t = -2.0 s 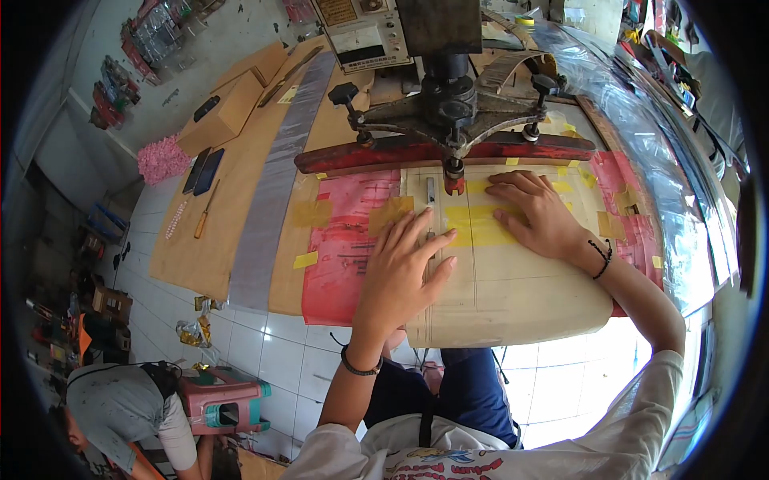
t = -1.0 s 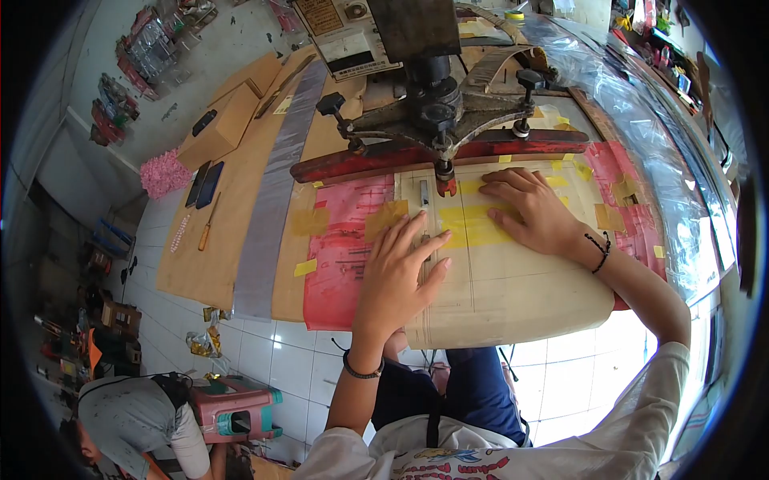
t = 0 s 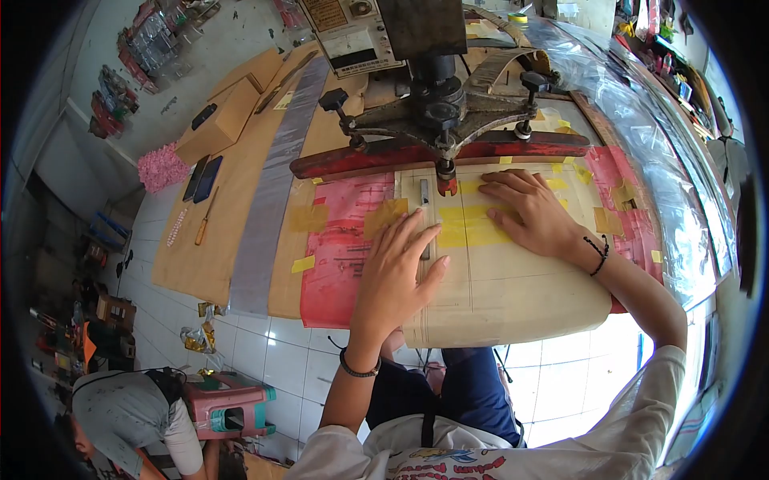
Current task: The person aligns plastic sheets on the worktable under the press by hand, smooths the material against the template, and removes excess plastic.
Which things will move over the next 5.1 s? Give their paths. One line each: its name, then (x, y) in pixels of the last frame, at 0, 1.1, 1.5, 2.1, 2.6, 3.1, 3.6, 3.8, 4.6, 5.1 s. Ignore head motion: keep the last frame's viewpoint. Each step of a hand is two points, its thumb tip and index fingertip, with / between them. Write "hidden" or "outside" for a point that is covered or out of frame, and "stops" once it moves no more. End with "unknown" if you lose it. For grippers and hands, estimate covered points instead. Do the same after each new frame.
right hand: (496, 216)/(487, 189) (489, 223)/(487, 189) (489, 222)/(487, 189) (489, 222)/(486, 191) (493, 220)/(487, 196) (494, 220)/(487, 198) (495, 217)/(488, 197) (496, 219)/(490, 201) (493, 226)/(512, 233) (493, 233)/(512, 238)

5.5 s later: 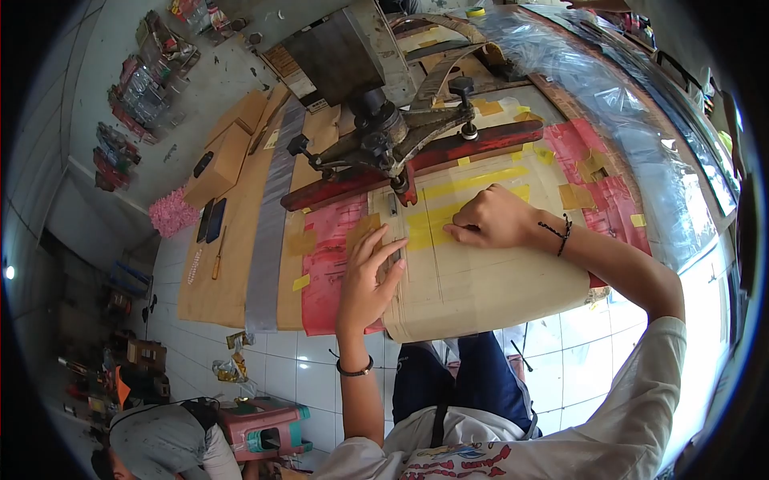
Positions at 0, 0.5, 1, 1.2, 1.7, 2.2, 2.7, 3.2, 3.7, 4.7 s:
right hand: (453, 231)/(473, 232) (452, 232)/(472, 233) (452, 233)/(471, 233) (452, 232)/(471, 233) (453, 232)/(472, 232) (453, 231)/(474, 231) (452, 231)/(473, 231) (450, 236)/(468, 238) (451, 235)/(464, 235) (452, 233)/(439, 213)

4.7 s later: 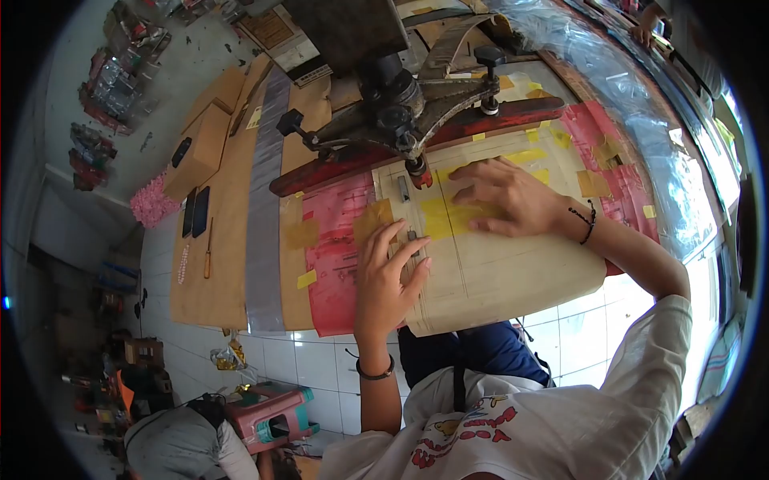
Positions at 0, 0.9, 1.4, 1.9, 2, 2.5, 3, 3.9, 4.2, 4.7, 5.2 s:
clear plastic sheet: (455, 246) (467, 257) (467, 251) (557, 309) (596, 327) (596, 266) (639, 143) (644, 113) (639, 98) (645, 109) (645, 109)
left hand: (427, 262)/(423, 240) (444, 266)/(426, 233) (452, 278)/(446, 255) (514, 238)/(518, 211) (637, 123)/(612, 109) unknown
right hand: (475, 223)/(461, 201) (487, 254)/(491, 238) (481, 228)/(479, 200) (547, 237)/(549, 153) (612, 265)/(631, 144) (492, 376)/(485, 368) unknown

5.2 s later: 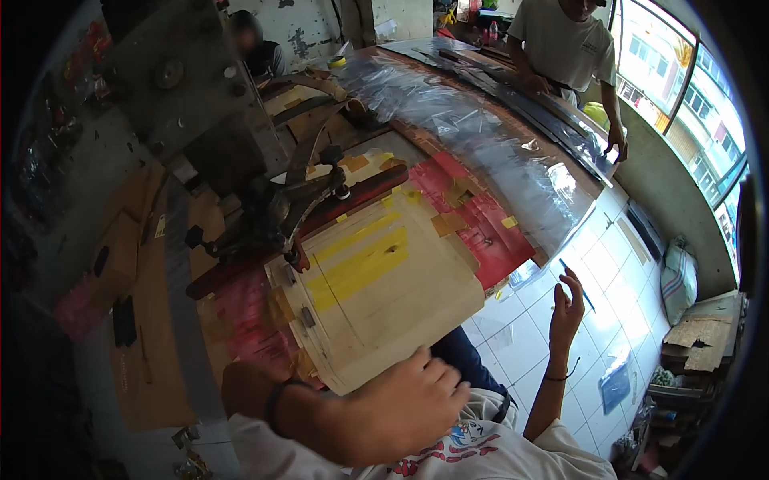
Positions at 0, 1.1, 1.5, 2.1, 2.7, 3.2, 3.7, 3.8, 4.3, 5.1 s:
clear plastic sheet: (186, 318) (186, 318) (180, 316) (185, 316) (186, 323) (180, 320) (182, 316) (181, 316) (180, 309) (136, 320)
left hand: (447, 425)/(452, 382) (216, 391)/(200, 376) (221, 412)/(210, 398) (199, 395)/(204, 399) (200, 390)/(207, 388) (209, 397)/(202, 385) (209, 397)/(204, 385) (208, 398)/(207, 388) (217, 403)/(215, 393) (105, 388)/(92, 378)
right hand: (558, 287)/(560, 277) (504, 254)/(498, 248) (503, 254)/(495, 250) (499, 257)/(493, 254) (242, 376)/(226, 369) (219, 398)/(201, 384) (219, 395)/(210, 388) (217, 395)/(213, 390) (223, 403)/(220, 400) (220, 400)/(219, 395)

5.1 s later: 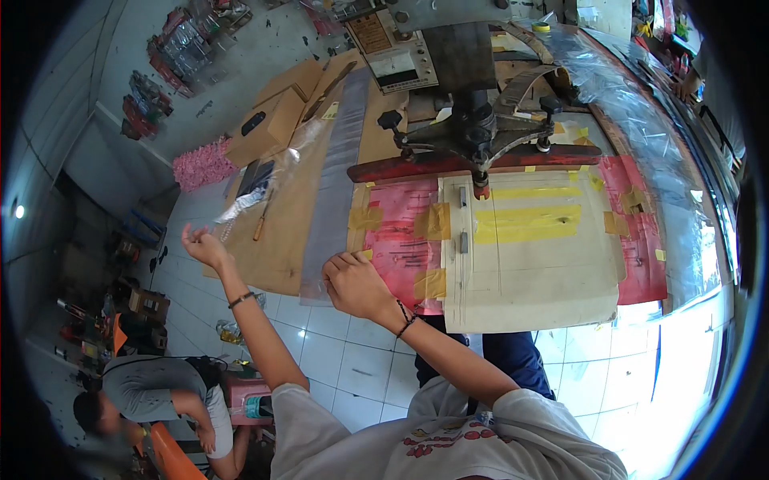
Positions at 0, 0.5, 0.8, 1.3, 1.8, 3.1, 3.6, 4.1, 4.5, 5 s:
clear plastic sheet: (274, 180) (327, 175) (212, 82) (161, 229) (286, 467) (520, 309) (516, 292) (518, 299) (518, 307) (539, 326)
left hand: (205, 229)/(196, 216) (308, 219)/(306, 215) (110, 115)/(114, 113) unknown
right hand: (328, 282)/(330, 277) (310, 238)/(317, 216) (312, 240)/(317, 216) (313, 239)/(318, 216) (309, 228)/(314, 210) (518, 247)/(515, 211) (512, 218)/(516, 186) (525, 207)/(525, 191) (585, 329)/(566, 334) (609, 352)/(539, 313)

